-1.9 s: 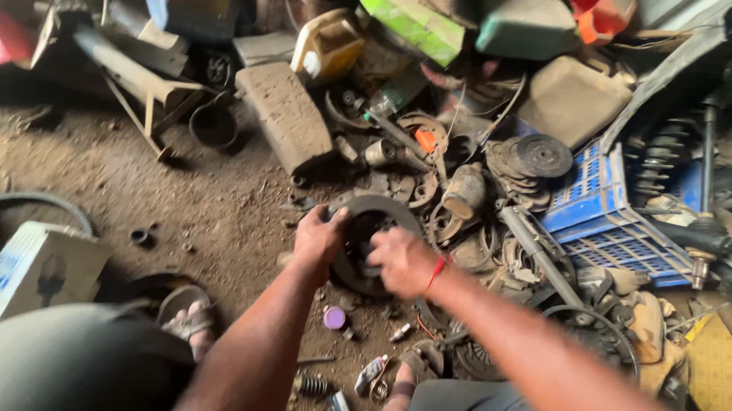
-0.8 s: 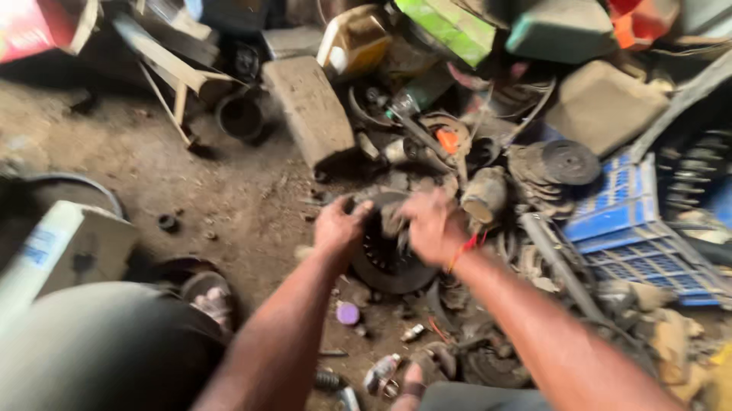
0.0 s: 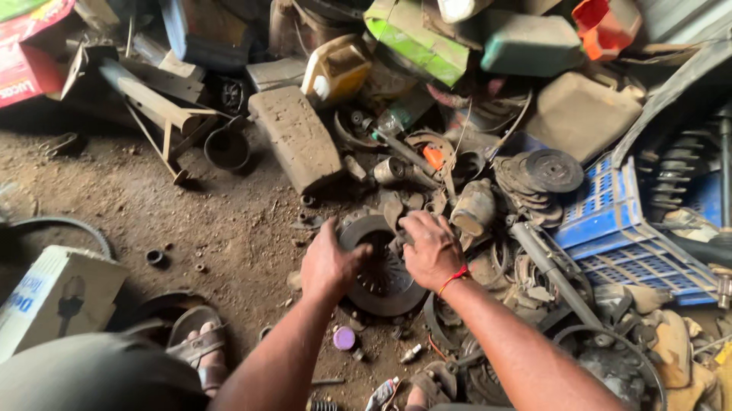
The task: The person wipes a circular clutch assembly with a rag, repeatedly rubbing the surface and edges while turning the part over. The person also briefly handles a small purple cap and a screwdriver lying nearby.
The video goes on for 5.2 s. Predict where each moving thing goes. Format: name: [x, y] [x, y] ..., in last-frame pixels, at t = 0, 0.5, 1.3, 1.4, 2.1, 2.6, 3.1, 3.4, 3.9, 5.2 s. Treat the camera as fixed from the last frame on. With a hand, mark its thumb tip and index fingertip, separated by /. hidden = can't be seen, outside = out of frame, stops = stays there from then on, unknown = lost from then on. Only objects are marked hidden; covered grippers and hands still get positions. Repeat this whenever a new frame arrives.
dirty grey rag: [401, 240] [345, 216] [351, 222] [367, 212] [382, 210] [345, 221] [376, 209] [412, 237] [431, 281] [427, 226]
left hand: [369, 248]/[331, 219] [352, 245]/[339, 233] [351, 248]/[342, 229] [357, 247]/[344, 231] [354, 249]/[332, 231] [350, 247]/[331, 228] [358, 252]/[330, 230] [360, 253]/[332, 232] [362, 249]/[340, 234] [354, 253]/[328, 229]
right hand: [410, 245]/[404, 225] [353, 221]/[351, 219] [362, 219]/[358, 211] [379, 212]/[372, 210] [386, 214]/[387, 213] [354, 218]/[353, 210] [383, 216]/[379, 208] [417, 236]/[413, 224] [439, 275]/[441, 263] [423, 238]/[429, 216]

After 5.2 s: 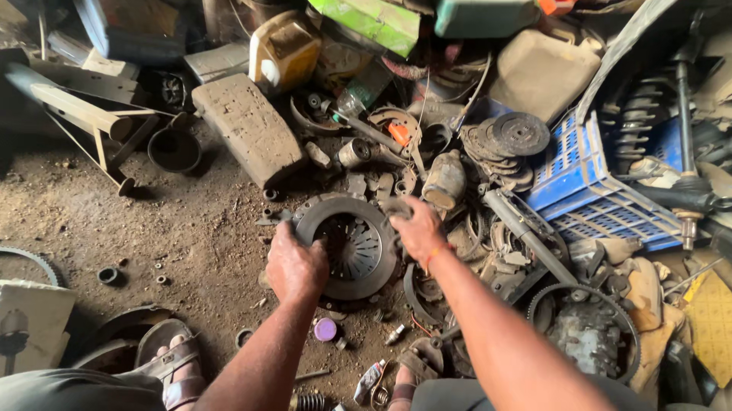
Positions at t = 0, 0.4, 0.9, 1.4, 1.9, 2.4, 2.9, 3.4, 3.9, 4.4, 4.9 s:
dirty grey rag: [396, 209] [396, 229] [399, 259] [392, 223] [355, 176] [395, 227] [403, 244] [402, 244] [417, 234] [385, 218] [390, 226]
left hand: [321, 246]/[290, 225] [315, 240]/[285, 228] [319, 244]/[286, 255] [318, 221]/[285, 205] [321, 236]/[293, 205] [316, 234]/[289, 210] [319, 239]/[288, 215] [317, 238]/[276, 225] [318, 228]/[289, 198] [319, 219]/[287, 204] [321, 220]/[290, 205]
right hand: [393, 222]/[397, 198] [389, 231]/[392, 224] [374, 259]/[393, 247] [384, 233]/[390, 217] [352, 188]/[354, 171] [392, 227]/[398, 223] [401, 252]/[408, 246] [392, 245]/[400, 236] [426, 221]/[426, 218] [385, 228]/[384, 221] [385, 223]/[385, 217]

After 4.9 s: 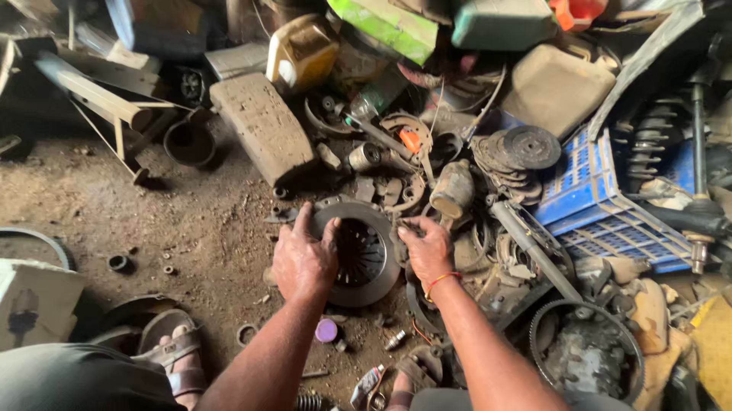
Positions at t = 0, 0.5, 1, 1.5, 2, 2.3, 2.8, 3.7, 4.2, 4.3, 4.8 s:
round metal clutch pressure plate: [351, 253] [351, 251] [353, 248] [356, 253] [361, 251] [366, 246] [378, 240] [386, 241] [373, 250] [374, 246] [373, 243]
dirty grey rag: [405, 232] [399, 295] [411, 242] [413, 257] [404, 291] [416, 263] [419, 244] [431, 249] [455, 250] [452, 253] [432, 249]
left hand: [338, 222]/[308, 205] [336, 220]/[308, 201] [332, 220]/[303, 205] [335, 225]/[308, 205] [339, 222]/[308, 205] [342, 233]/[306, 212] [355, 244]/[319, 220] [358, 255]/[356, 226] [347, 258]/[326, 234] [348, 263]/[338, 249] [350, 270]/[356, 268]
right hand: [400, 229]/[400, 222] [400, 283]/[405, 276] [405, 243]/[405, 239] [406, 256]/[406, 252] [397, 281]/[413, 279] [396, 262]/[420, 251] [400, 254]/[425, 237] [420, 263]/[435, 235] [452, 266]/[455, 238] [442, 265]/[447, 232] [414, 260]/[426, 220]

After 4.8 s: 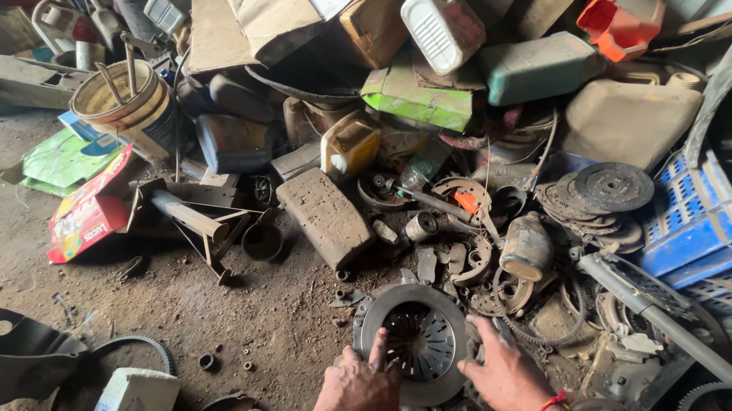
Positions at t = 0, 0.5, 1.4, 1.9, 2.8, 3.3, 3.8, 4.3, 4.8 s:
round metal clutch pressure plate: [414, 344] [413, 343] [393, 331] [398, 337] [387, 337] stops
dirty grey rag: [483, 348] [484, 341] [477, 318] [444, 323] [458, 330] [475, 323] [456, 352] [454, 323] [449, 323]
left hand: [389, 379]/[399, 373] [385, 384]/[397, 369] [394, 407]/[398, 357] [408, 403]/[414, 353] [392, 393]/[401, 352] [386, 391]/[397, 357] [384, 386]/[397, 352] [383, 393]/[397, 356] [388, 391]/[397, 354]
right hand: [462, 363]/[472, 311] [457, 363]/[471, 314] [479, 323]/[494, 304] [446, 346]/[447, 298] [471, 346]/[452, 324] [479, 323]/[473, 298] [450, 350]/[450, 354] [449, 315]/[443, 316] [434, 326]/[439, 312]

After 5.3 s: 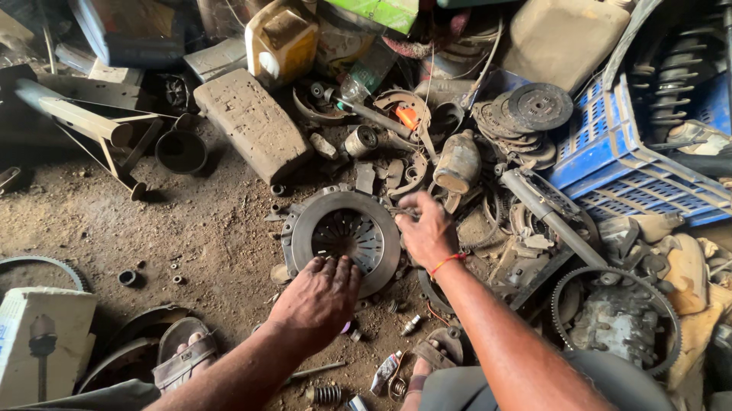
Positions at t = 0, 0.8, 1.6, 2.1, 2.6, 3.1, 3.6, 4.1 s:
dirty grey rag: [406, 213] [413, 237] [421, 266] [416, 276] [415, 236] [411, 261] [411, 244] [417, 268]
left hand: [350, 297]/[357, 261] [344, 298]/[358, 264] [360, 297]/[361, 258] [384, 312]/[370, 264] [369, 321]/[359, 282] [354, 308]/[345, 287] [367, 313]/[360, 283] [367, 305]/[351, 289]
right hand: [403, 217]/[404, 211] [406, 233]/[411, 241] [416, 239]/[416, 240] [414, 254]/[419, 251] [407, 236]/[410, 232] [416, 239]/[418, 246] [406, 232]/[409, 229] [418, 248]/[422, 246]

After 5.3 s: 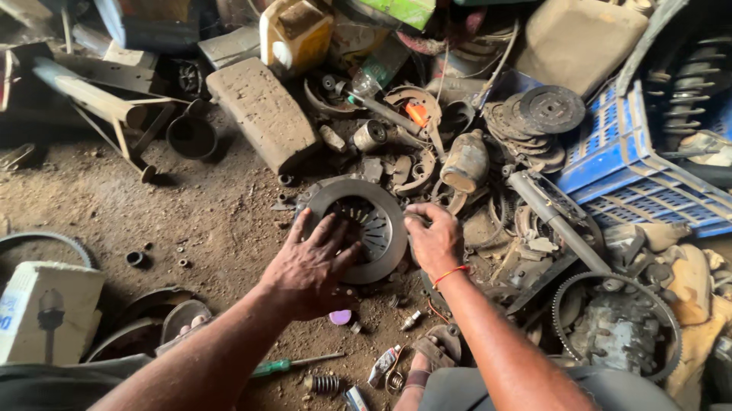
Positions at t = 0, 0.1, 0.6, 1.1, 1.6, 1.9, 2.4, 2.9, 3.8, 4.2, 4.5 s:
round metal clutch pressure plate: [353, 231] [350, 233] [349, 230] [351, 231] [354, 229] [348, 232] [348, 235] [337, 236] [337, 243] [331, 244] [343, 244]
dirty grey rag: [417, 221] [412, 223] [398, 284] [406, 220] [387, 256] [392, 236] [408, 239] [347, 211] [344, 200] [354, 239] [318, 205]
left hand: [356, 305]/[356, 238] [356, 303]/[352, 241] [362, 302]/[353, 230] [361, 306]/[358, 234] [365, 300]/[355, 235] [361, 309]/[351, 239] [353, 284]/[296, 196] [341, 294]/[299, 197] [331, 278]/[303, 196] [334, 301]/[300, 203] [333, 303]/[302, 225]
right hand: [408, 218]/[409, 210] [406, 218]/[406, 210] [402, 258]/[401, 253] [400, 222]/[400, 208] [389, 237]/[382, 231] [389, 247]/[393, 221] [400, 234]/[403, 219] [356, 242]/[360, 209] [361, 226]/[357, 216] [375, 247]/[373, 248] [362, 215]/[348, 211]

